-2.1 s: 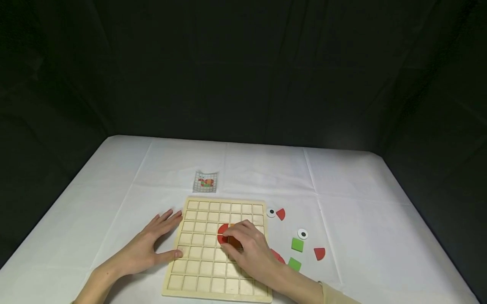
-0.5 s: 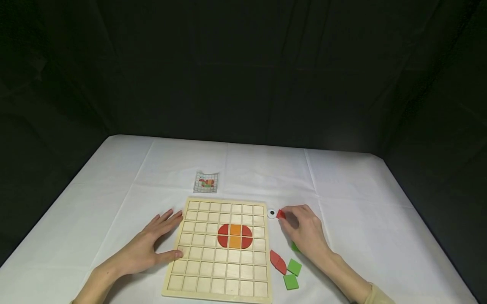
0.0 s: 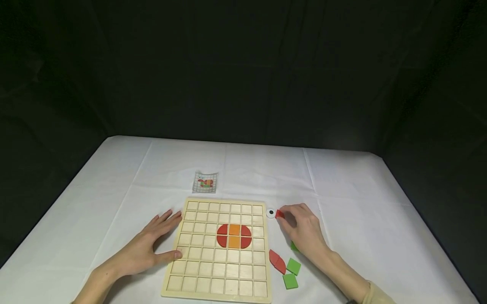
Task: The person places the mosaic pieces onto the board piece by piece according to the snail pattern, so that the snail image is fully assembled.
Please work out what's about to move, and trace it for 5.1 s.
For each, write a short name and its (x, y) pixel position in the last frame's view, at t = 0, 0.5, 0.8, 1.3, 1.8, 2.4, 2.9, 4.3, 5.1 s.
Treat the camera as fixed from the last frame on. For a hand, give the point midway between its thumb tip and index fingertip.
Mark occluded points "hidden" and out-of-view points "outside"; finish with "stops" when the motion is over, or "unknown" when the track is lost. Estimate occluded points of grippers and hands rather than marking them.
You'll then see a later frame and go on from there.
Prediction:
red quarter-circle tile: (279, 215) (278, 217) (276, 219) (273, 222) (271, 223) (271, 223) (270, 223) (256, 240) (246, 254)
right hand: (286, 212) (283, 214) (281, 216) (279, 218) (277, 220) (276, 220) (276, 219) (261, 236) (251, 248)

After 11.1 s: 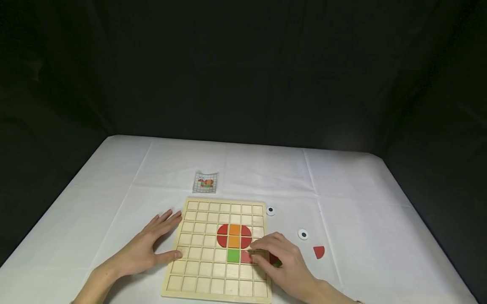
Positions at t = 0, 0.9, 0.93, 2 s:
green square tile: hidden (281, 267) (281, 267) (264, 263)
right hand: (259, 249) (289, 259) (289, 259) (276, 256)

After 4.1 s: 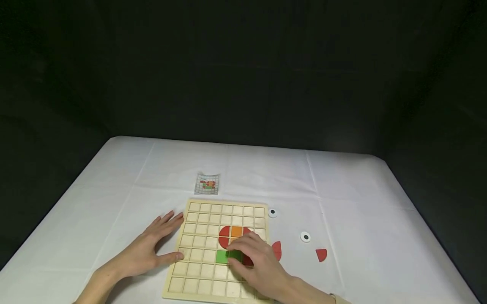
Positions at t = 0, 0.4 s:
right hand: (236, 250) (255, 244)

